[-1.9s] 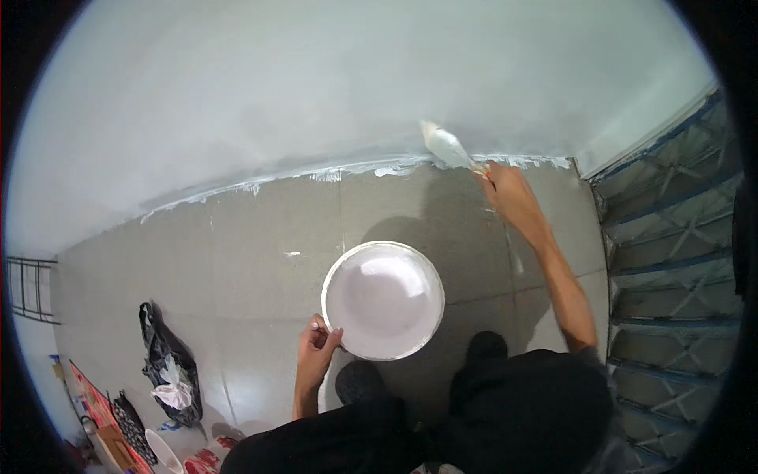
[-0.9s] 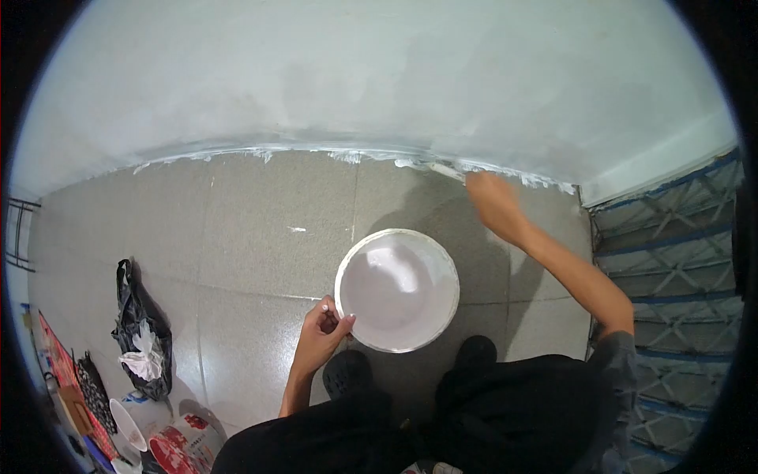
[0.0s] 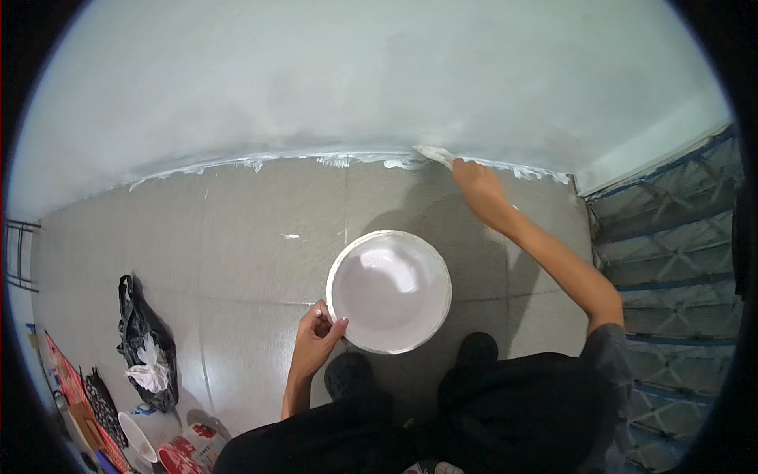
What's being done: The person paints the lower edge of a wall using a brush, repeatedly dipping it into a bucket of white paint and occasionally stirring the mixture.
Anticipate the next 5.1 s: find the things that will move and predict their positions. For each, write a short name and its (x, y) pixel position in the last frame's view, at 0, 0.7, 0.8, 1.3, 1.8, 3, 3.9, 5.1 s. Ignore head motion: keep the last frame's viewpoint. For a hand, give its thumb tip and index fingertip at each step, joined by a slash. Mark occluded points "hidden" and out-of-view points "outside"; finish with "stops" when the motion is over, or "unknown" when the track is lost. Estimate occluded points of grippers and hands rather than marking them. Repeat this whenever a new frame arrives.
paintbrush with wooden handle: (439, 155) (458, 163) (462, 150) (528, 174) (579, 198) (580, 183) (532, 176) (503, 184)
right hand: (467, 177)/(465, 171) (479, 181)/(477, 178) (482, 167)/(481, 166) (550, 213)/(551, 215) (576, 213)/(570, 221) (574, 202)/(572, 205) (541, 189)/(532, 202) (514, 202)/(506, 217)

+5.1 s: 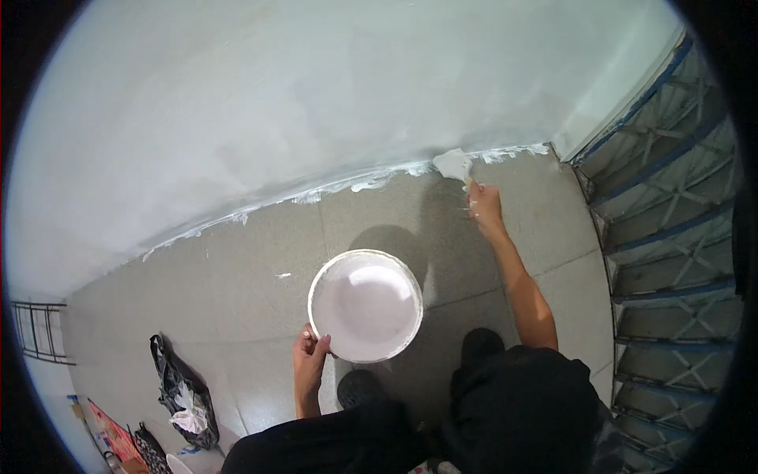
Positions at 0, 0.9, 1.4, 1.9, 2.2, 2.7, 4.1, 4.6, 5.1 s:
white paint bucket: (365, 306) (365, 305) (365, 305) (361, 307) (360, 307) (352, 309) (243, 343) (206, 338) (201, 333)
paintbrush with wooden handle: (456, 167) (457, 159) (436, 169) (392, 158) (404, 142) (402, 273) (236, 335) (184, 327) (163, 318)
left hand: (328, 336)/(326, 334) (328, 335)/(326, 331) (329, 337)/(321, 343) (326, 338)/(317, 345) (325, 337)/(317, 344) (310, 330)/(306, 340) (226, 359)/(220, 362) (196, 361)/(194, 362) (182, 354)/(182, 355)
right hand: (471, 181)/(468, 198) (473, 167)/(467, 180) (468, 189)/(463, 204) (409, 157)/(410, 167) (443, 171)/(438, 184) (463, 290)/(467, 301) (252, 334)/(273, 319) (196, 328)/(205, 317) (171, 309)/(187, 302)

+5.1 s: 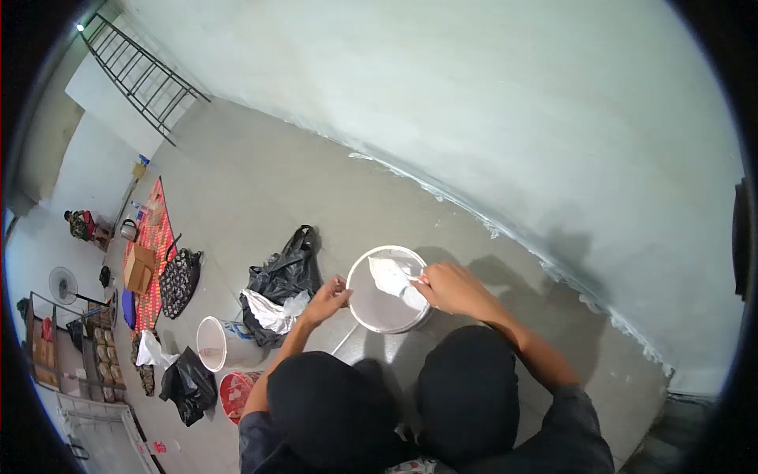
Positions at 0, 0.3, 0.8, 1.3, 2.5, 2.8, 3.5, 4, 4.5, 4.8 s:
white paint bucket: (387, 293) (393, 259) (389, 253) (388, 253) (411, 267) (425, 273) (432, 272) (431, 274) (417, 248) (401, 259)
paintbrush with wooden handle: (394, 278) (401, 244) (386, 237) (383, 250) (432, 258) (446, 275) (449, 283) (444, 291) (453, 280) (479, 258)
left hand: (351, 292)/(348, 290) (358, 263)/(354, 263) (359, 260)/(353, 260) (358, 260)/(353, 258) (393, 284)/(384, 277) (408, 291)/(399, 282) (414, 288)/(403, 280) (415, 293)/(406, 283) (385, 249)/(381, 243) (365, 269)/(368, 260)
right hand: (416, 283)/(435, 290) (419, 246)/(434, 246) (399, 251)/(400, 252) (397, 262)/(400, 265) (450, 280)/(451, 276) (459, 294)/(460, 294) (449, 293)/(459, 300) (447, 291)/(452, 307) (479, 316)/(472, 328) (492, 299)/(486, 307)

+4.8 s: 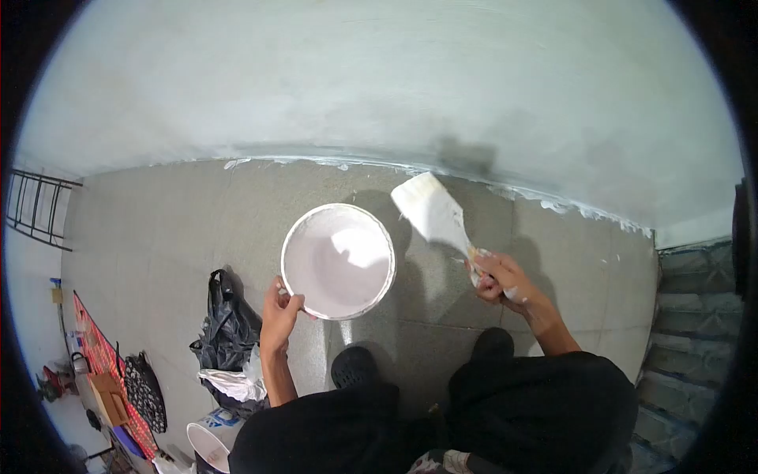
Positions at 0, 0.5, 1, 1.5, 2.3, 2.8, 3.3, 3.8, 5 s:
paintbrush with wooden handle: (437, 217) (459, 190) (471, 165) (476, 199) (474, 184) (470, 193) (467, 164) (462, 188) (461, 185)
right hand: (479, 259)/(475, 271) (460, 212)/(462, 221) (481, 199)/(481, 216) (485, 223)/(478, 233) (465, 197)/(463, 205) (477, 215)/(476, 227) (480, 182)/(483, 193) (463, 206)/(462, 216) (464, 197)/(465, 204)

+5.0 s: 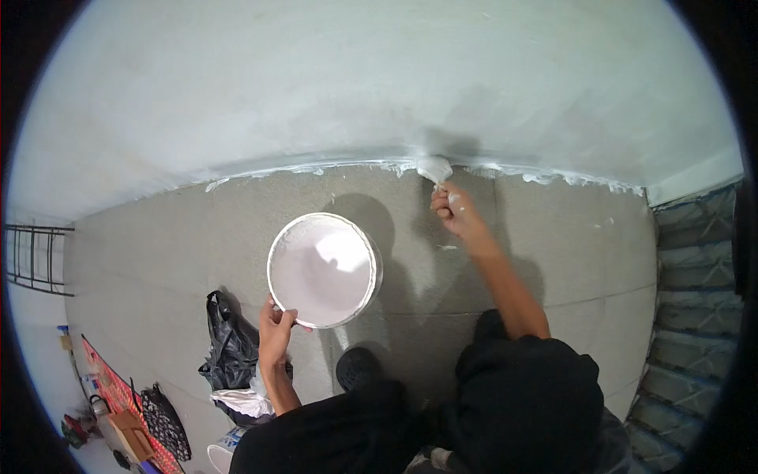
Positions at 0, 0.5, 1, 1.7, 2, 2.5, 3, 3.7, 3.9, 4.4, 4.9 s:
white paint bucket: (323, 270) (325, 270) (325, 270) (325, 270) (325, 270) (325, 270) (325, 269) (325, 270) (326, 269) (396, 271) (414, 262)
paintbrush with wooden handle: (435, 171) (452, 175) (441, 147) (440, 157) (447, 109) (422, 150) (432, 145) (498, 105) (482, 156) (421, 252) (407, 277)
left hand: (294, 311)/(290, 290) (294, 312)/(289, 290) (294, 312)/(290, 291) (293, 311)/(290, 291) (294, 311)/(290, 291) (293, 311)/(289, 291) (294, 311)/(290, 291) (297, 312)/(294, 293) (300, 312)/(296, 297) (397, 313)/(379, 316) (401, 308)/(386, 308)
right hand: (439, 183)/(441, 189) (469, 193)/(472, 205) (458, 162)/(465, 166) (449, 176)/(449, 186) (483, 135)/(480, 148) (431, 165)/(435, 175) (461, 191)/(463, 207) (535, 158)/(528, 172) (511, 233)/(507, 253) (453, 275)/(453, 264) (430, 294)/(433, 290)

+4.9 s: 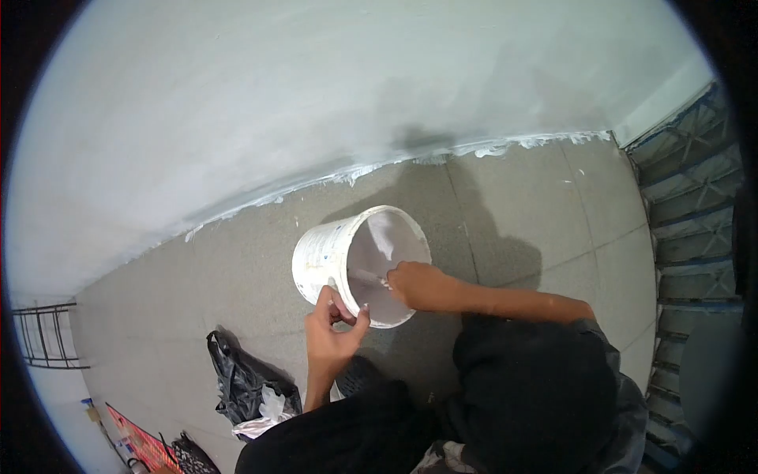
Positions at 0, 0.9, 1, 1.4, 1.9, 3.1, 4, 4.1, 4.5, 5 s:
white paint bucket: (362, 263) (340, 269) stops
paintbrush with wooden handle: (370, 278) (441, 168) (439, 171) (419, 166) (417, 127) (427, 150) (394, 136) (398, 125) (417, 174) (403, 167)
left hand: (362, 309)/(346, 312) (321, 316)/(312, 311) (321, 317)/(313, 309) (322, 317)/(314, 303) stops
right hand: (396, 290)/(399, 286) (472, 191)/(469, 205) (462, 190)/(458, 202) (433, 178)/(435, 190) (447, 160)/(443, 176) (455, 183)/(455, 198) (421, 151)/(417, 162) (429, 147)/(420, 160) (438, 193)/(440, 205) (413, 175)/(416, 185)

